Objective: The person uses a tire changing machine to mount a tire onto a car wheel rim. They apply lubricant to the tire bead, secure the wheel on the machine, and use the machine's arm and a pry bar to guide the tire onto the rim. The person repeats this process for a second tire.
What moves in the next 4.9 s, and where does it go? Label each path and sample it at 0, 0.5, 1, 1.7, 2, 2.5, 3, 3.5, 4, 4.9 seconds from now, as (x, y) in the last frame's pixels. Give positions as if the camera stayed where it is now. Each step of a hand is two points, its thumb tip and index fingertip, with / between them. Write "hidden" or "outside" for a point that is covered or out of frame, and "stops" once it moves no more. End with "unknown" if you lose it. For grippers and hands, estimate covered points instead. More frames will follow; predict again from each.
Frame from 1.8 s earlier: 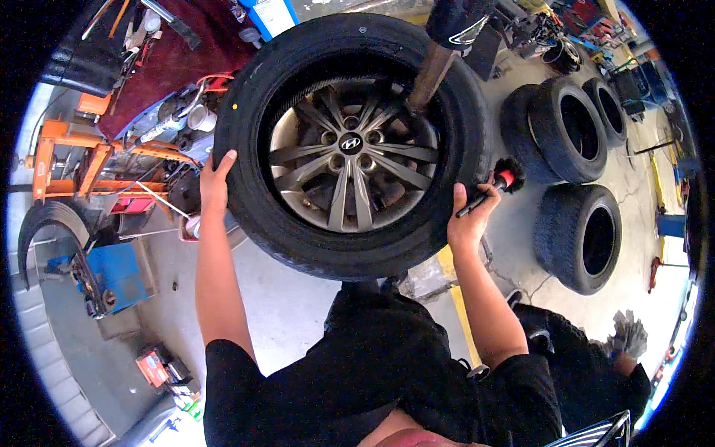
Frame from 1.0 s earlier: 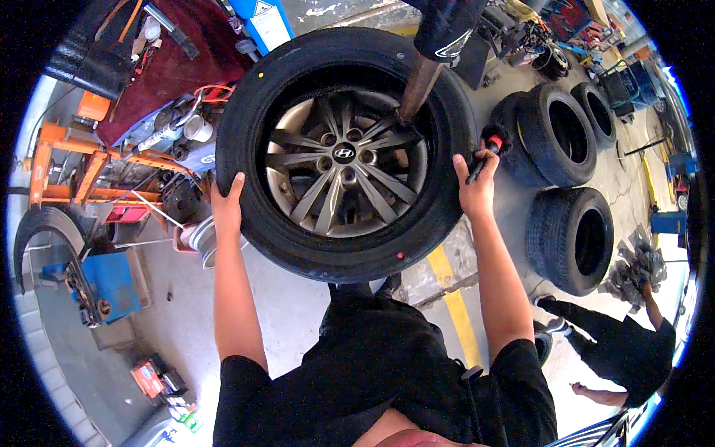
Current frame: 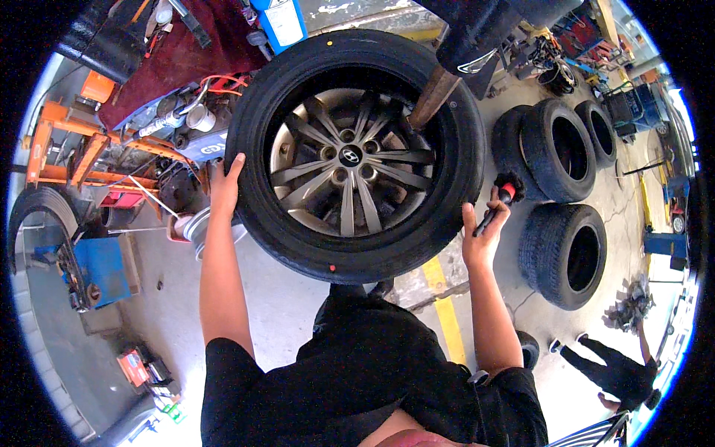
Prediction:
black tire with yellow and red dots: (353, 156) (357, 157) (357, 166) (345, 151) (345, 151) (357, 161) (375, 166) (382, 167) (354, 164) (359, 165)
red and black lubricant brush: (503, 198) (511, 202) (519, 163) (513, 76) (509, 72) (488, 164) (478, 135) (491, 148) (391, 92) (452, 117)
black swing arm with steel mounting head: (469, 51) (469, 51) (469, 51) (486, 38) (474, 47) stops
left hand: (241, 155)/(228, 159) (252, 132)/(236, 130) (263, 144)/(245, 137) outside outside (266, 130)/(258, 115) (260, 162)/(237, 141) (250, 170)/(232, 157) (260, 170)/(242, 156) (239, 172)/(230, 163)
right hand: (465, 204)/(490, 202) (475, 208)/(497, 206) (486, 161)/(508, 162) (527, 43)/(532, 56) (528, 43)/(523, 42) (450, 163)/(476, 168) (445, 139)/(463, 139) (472, 156)/(479, 154) (382, 86)/(384, 87) (443, 107)/(436, 105)

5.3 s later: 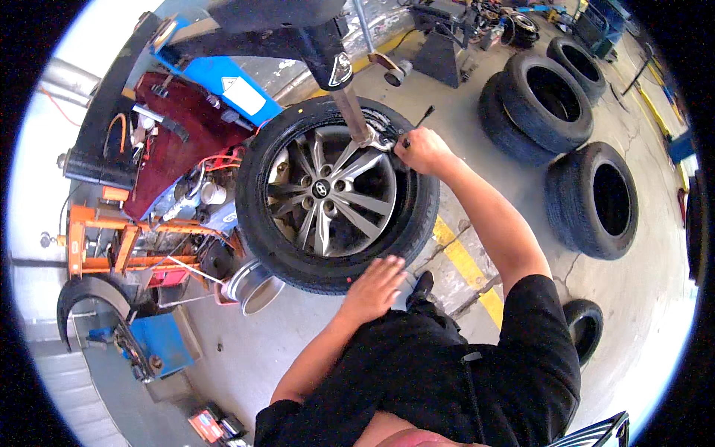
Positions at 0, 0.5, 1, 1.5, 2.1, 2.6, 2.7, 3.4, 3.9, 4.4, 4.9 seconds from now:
red and black lubricant brush: (402, 143) (334, 150) (289, 177) (276, 207) (355, 248) (431, 126) (447, 123) (445, 155) (457, 182) (457, 207) (450, 219)
left hand: (398, 293)/(405, 273) (417, 268)/(428, 251) (421, 266)/(431, 250) (421, 266)/(425, 255) (435, 265)/(437, 254) (437, 268)/(446, 255) (435, 272)/(443, 258) (397, 301)/(404, 293) (358, 310)/(374, 308) (318, 310)/(347, 310) (310, 306)/(325, 306)
right hand: (399, 146)/(404, 148) (331, 155)/(335, 150) (287, 178)/(286, 182) (280, 191)/(279, 201) (344, 231)/(352, 239) (432, 126)/(434, 133) (441, 133)/(444, 130) (420, 176)/(438, 161) (418, 201)/(445, 186) (412, 220)/(444, 210) (404, 228)/(434, 222)

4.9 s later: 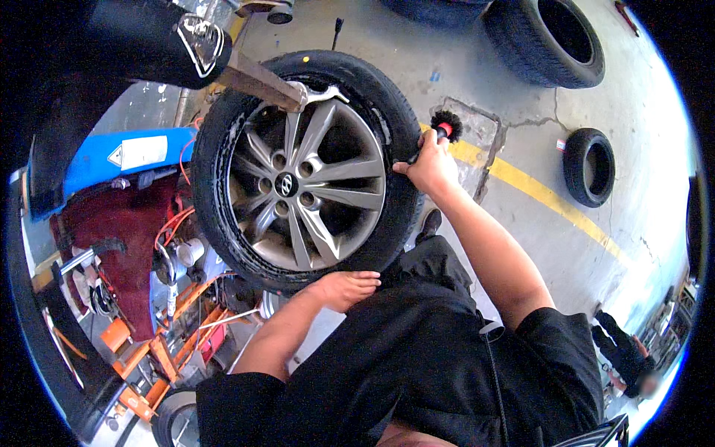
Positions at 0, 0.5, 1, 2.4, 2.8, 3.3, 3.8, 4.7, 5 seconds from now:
black tire with yellow and red dots: (307, 173) (309, 173) (309, 176) (322, 178) (360, 157) (356, 148) (336, 163) (346, 163) (342, 161)
red and black lubricant brush: (442, 132) (445, 167) (436, 134) (398, 99) (469, 128) (467, 154) (476, 170) (489, 183) (496, 180)
left hand: (358, 301)/(371, 292) (325, 308)/(334, 301) (292, 296)/(302, 292) (409, 228)/(409, 193) (427, 164)/(419, 125) (419, 186)/(426, 156) (412, 219)/(423, 193) (423, 220)/(435, 187) (425, 174)/(431, 147)
right hand: (399, 169)/(427, 144) (396, 198)/(425, 179) (401, 174)/(423, 155) (410, 98)/(399, 95) (475, 123)/(469, 125) (459, 145)/(456, 145) (460, 163)/(458, 163) (472, 186)/(471, 185) (478, 179)/(477, 180)

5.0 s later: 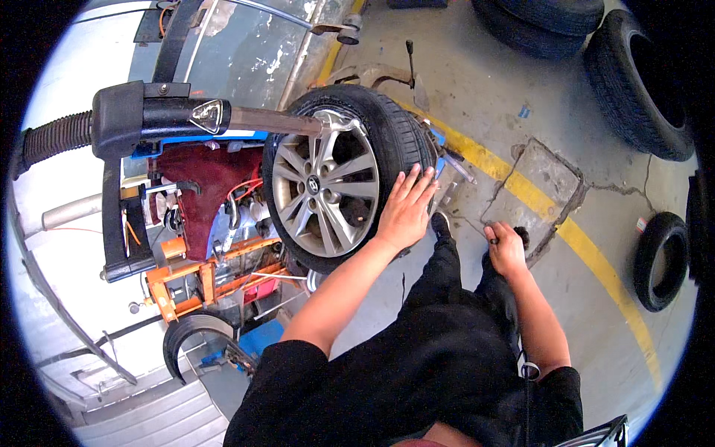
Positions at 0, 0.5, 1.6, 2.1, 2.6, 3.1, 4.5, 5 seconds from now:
black tire with yellow and red dots: (347, 179) (349, 178) (355, 175) (334, 199) (343, 188) (355, 171) (344, 185) (365, 180)
red and black lubricant brush: (509, 237) (506, 239) (535, 245) (636, 356) (662, 220) (603, 192) (666, 346) (573, 238)
long steel pry bar: (457, 165) (457, 165) (471, 191) (511, 242) (501, 176) (473, 169) (545, 235) (499, 184)
left hand: (426, 208)/(437, 184) (426, 207)/(437, 187) (421, 215)/(432, 207) (422, 199)/(422, 181) (419, 208)/(413, 178) (424, 212)/(418, 181) (410, 260)/(420, 235) (424, 236)/(429, 221)
right hand: (487, 229)/(489, 230) (483, 234)/(485, 233) (501, 235)/(504, 228) (591, 357)/(595, 333) (614, 251)/(607, 218) (573, 215)/(578, 206) (631, 352)/(637, 344) (538, 232)/(541, 232)

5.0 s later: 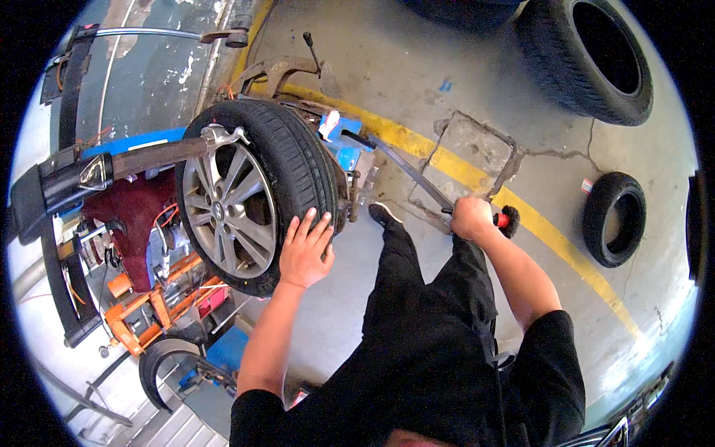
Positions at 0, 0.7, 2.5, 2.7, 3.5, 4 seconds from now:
black tire with yellow and red dots: (259, 198) (255, 189) (243, 200) (246, 198) (176, 231) (180, 191)
red and black lubricant brush: (502, 220) (435, 160) (72, 142) (51, 178) (297, 127) (296, 117)
long steel pry bar: (411, 171) (370, 145) hidden hidden (325, 176) (325, 176)
black swing arm with steel mounting head: (80, 179) (80, 179) (80, 179) (86, 181) (99, 155) (94, 150)
left hand: (329, 245)/(331, 228) (331, 252)/(330, 239) (343, 140)/(333, 129) (337, 136)/(337, 131) (97, 143)/(94, 144) (87, 141)/(86, 135)
right hand: (460, 218)/(465, 216) (398, 162)/(397, 158) (119, 173)/(109, 153) (96, 191)/(88, 183) (275, 135)/(299, 110) (281, 114)/(293, 110)

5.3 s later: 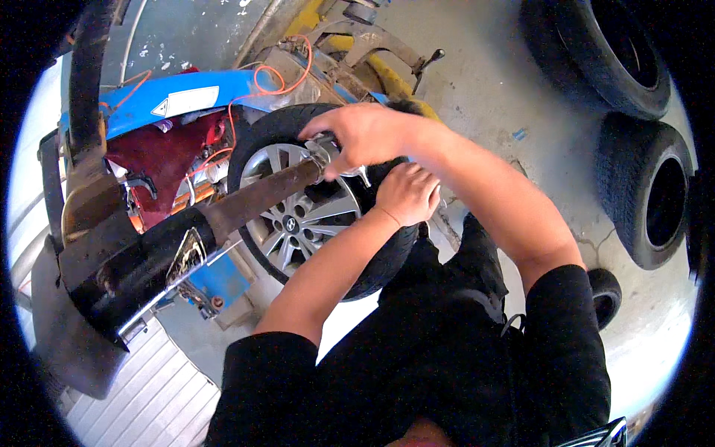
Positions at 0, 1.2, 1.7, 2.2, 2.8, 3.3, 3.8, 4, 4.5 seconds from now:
black tire with yellow and red dots: (318, 207) (312, 191) (304, 202) (308, 232) (285, 254) (256, 298) (293, 356) (308, 371) (373, 387)
silver Hyundai alloy wheel rim: (296, 218) (296, 218) (296, 218) (296, 218) (293, 222) (310, 194) (288, 249) (299, 279) (373, 331)
red and black lubricant brush: (402, 111) hidden outside (526, 86) (429, 172) (356, 158) (280, 242) (288, 281) (350, 337)
black swing arm with steel mounting head: (173, 251) (177, 233) outside outside outside outside hidden hidden hidden
left hand: (434, 192)/(438, 175) (427, 202)/(424, 194) (423, 195)/(424, 184) (395, 235)/(372, 222) (327, 254)/(307, 253) (316, 232)/(322, 235) (295, 292)/(311, 287) (308, 317)/(322, 311) (376, 352)/(394, 343)
right hand: (334, 174)/(310, 140) (269, 184)/(249, 185) outside (492, 85)/(503, 83) (394, 191)/(389, 179) (348, 197)/(337, 176) (304, 259)/(296, 243) (310, 293)/(304, 279) (362, 342)/(358, 333)

